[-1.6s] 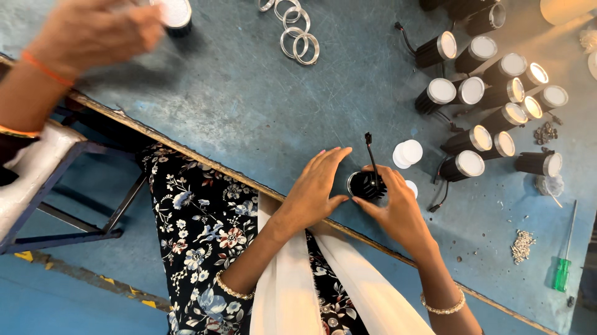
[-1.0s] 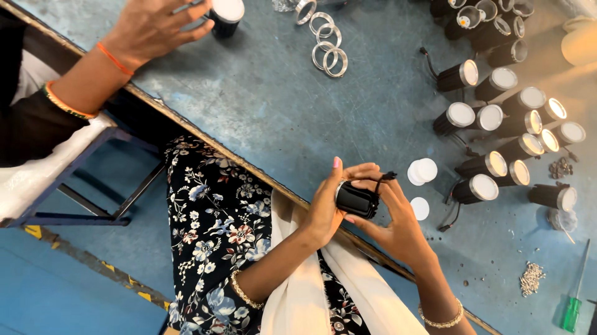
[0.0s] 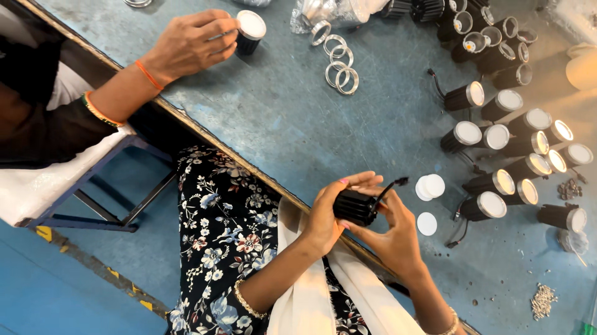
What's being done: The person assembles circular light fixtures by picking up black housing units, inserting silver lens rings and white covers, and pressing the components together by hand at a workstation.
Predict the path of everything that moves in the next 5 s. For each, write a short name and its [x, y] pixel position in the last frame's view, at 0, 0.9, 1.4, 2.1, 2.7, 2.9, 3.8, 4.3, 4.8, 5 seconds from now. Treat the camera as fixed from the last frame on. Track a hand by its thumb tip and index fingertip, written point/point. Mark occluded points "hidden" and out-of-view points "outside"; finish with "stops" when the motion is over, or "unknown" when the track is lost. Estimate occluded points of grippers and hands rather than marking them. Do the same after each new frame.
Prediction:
black light fixture with white cover: [354, 207] [350, 204] [348, 206] [353, 209] [347, 197] [347, 203] [342, 198] [364, 183] [366, 217] [366, 230]
left hand: [343, 179]/[371, 172] [333, 170]/[367, 173] [334, 170]/[362, 168] [339, 176]/[366, 175] [330, 166]/[355, 168] [332, 167]/[354, 169] [341, 177]/[341, 154] [355, 192]/[331, 139] [364, 240]/[369, 210] [370, 250]/[363, 232]
right hand: [344, 224]/[360, 191] [348, 225]/[363, 193] [344, 224]/[353, 195] [372, 205]/[368, 186] [345, 215]/[377, 172] [338, 218]/[356, 186] [329, 219]/[346, 174] [345, 192]/[350, 174] [360, 235]/[362, 193] [369, 236]/[371, 216]

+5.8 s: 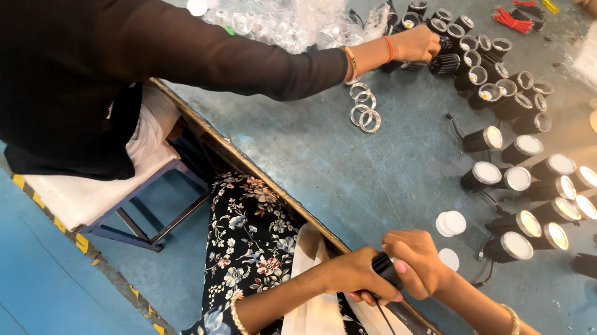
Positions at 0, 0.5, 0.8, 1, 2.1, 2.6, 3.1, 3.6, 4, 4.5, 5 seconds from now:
black light fixture with white cover: [387, 270] [373, 228] [374, 223] [379, 222] [558, 268] stops
left hand: [396, 299]/[383, 299] [386, 248]/[380, 228] [398, 232]/[387, 208] [405, 233]/[392, 208] [385, 203]/[387, 192] [386, 205]/[388, 202] [395, 190]/[395, 189] [429, 166]/[424, 165] [425, 163]/[419, 162] [421, 167]/[418, 167] [421, 168]/[418, 168]
right hand: [396, 263]/[389, 254] [411, 213]/[389, 208] [418, 217]/[389, 234] [411, 222]/[382, 229] [557, 255]/[578, 268] [586, 253]/outside [422, 214]/[420, 214] [463, 146]/[468, 128] [428, 65]/[456, 30] [419, 55]/[439, 24] [423, 53]/[431, 35]

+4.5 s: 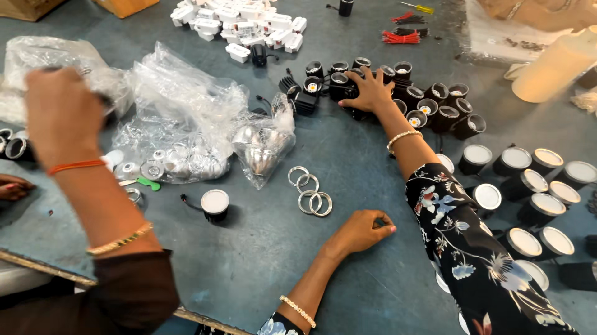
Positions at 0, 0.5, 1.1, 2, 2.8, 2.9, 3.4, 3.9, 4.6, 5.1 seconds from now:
open black LED housing: hidden hidden hidden hidden [333, 90] [332, 92] [330, 102] [375, 119] [385, 132] [356, 321]
left hand: [391, 230]/[390, 226] [392, 230]/[390, 227] [389, 234]/[388, 230] [397, 244]/[398, 239] [395, 242]/[398, 236] [397, 241]/[401, 234] [396, 233]/[394, 225] [393, 226]/[391, 221] [390, 251]/[388, 241] [364, 329]/[356, 286]
right hand: [341, 108]/[346, 75] [344, 105]/[344, 87] [334, 107]/[341, 85] [319, 86]/[336, 70] [319, 85]/[323, 78] [321, 89]/[322, 89] [330, 105]/[329, 99] [381, 110]/[391, 118] [386, 140]/[395, 119] outside/[355, 300]

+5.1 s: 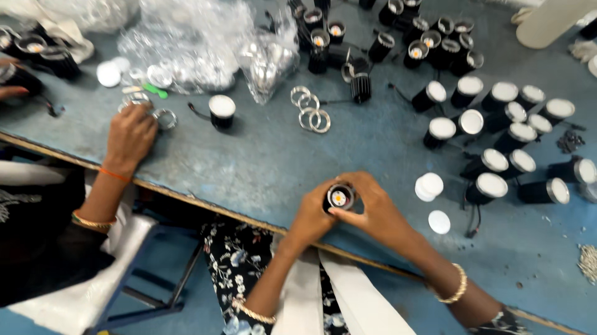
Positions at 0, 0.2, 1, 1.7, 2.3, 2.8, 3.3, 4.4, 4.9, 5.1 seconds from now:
open black LED housing: [340, 198] [335, 203] [334, 209] [339, 207] [339, 211] hidden hidden [346, 192] [341, 193] [334, 193]
large clear plastic bag of parts: [182, 47] [182, 47] [182, 47] [182, 47] [182, 47] [182, 47] [184, 52] [185, 51] [203, 53] [203, 55]
left hand: [345, 208]/[342, 175] [349, 215]/[345, 185] [336, 214]/[341, 193] [343, 217]/[342, 194] [349, 220]/[347, 200] [157, 117]/[155, 111] [154, 116]/[154, 104] [160, 124]/[158, 123] [160, 118]/[159, 118] [149, 116]/[148, 106]
right hand: [334, 211]/[340, 179] [345, 212]/[346, 188] [329, 213]/[333, 186] [281, 148]/[304, 147] [187, 67]/[175, 60] [181, 35]/[142, 21] [179, 40]/[183, 38] outside [222, 26]/[228, 27] [228, 45]/[231, 42]

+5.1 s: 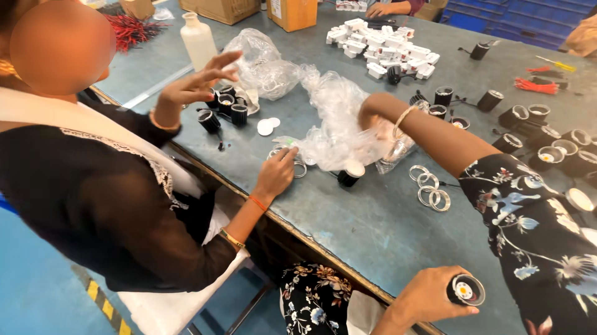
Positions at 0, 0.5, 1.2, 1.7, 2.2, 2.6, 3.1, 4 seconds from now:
open black LED housing: [465, 290] [477, 291] [479, 289] [477, 283] [474, 287] [473, 285] [477, 283] [486, 287]
large clear plastic bag of parts: [342, 126] [343, 124] [347, 125] [350, 124] [348, 130] [352, 124] [376, 123] [386, 143]
left hand: [293, 164]/[295, 156] [489, 314]/[474, 290] [489, 312]/[478, 287] [492, 307]/[474, 267] [486, 311]/[473, 274] [488, 312]/[481, 283] [486, 305]/[481, 283] [499, 308]/[491, 278]
right hand: [359, 121]/[361, 119] [344, 133]/[342, 131] [341, 147]/[337, 136] [340, 150]/[335, 137] [343, 146]/[338, 131] [357, 131]/[353, 112] [407, 115]/[407, 92] [490, 224]/[484, 191]

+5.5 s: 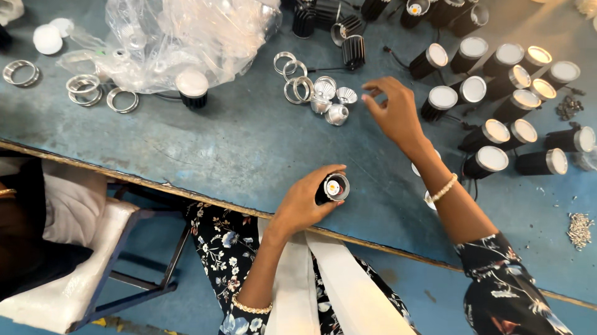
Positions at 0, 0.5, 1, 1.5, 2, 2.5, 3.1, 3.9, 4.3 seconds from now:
silver reflector cone: [346, 95] [348, 94] [363, 223] [361, 219] [352, 187] [343, 191] stops
left hand: [342, 204]/[343, 167] [342, 205]/[343, 175] [342, 206]/[341, 177] [341, 206]/[339, 178] [343, 208]/[339, 179] [344, 208]/[339, 179] stops
right hand: [365, 99]/[366, 86] [351, 105]/[354, 97] [349, 232]/[333, 186] [347, 228]/[339, 194] [352, 202]/[345, 172] [345, 210]/[342, 174] [335, 206]/[336, 176] [337, 204]/[339, 176] [338, 204]/[341, 175]

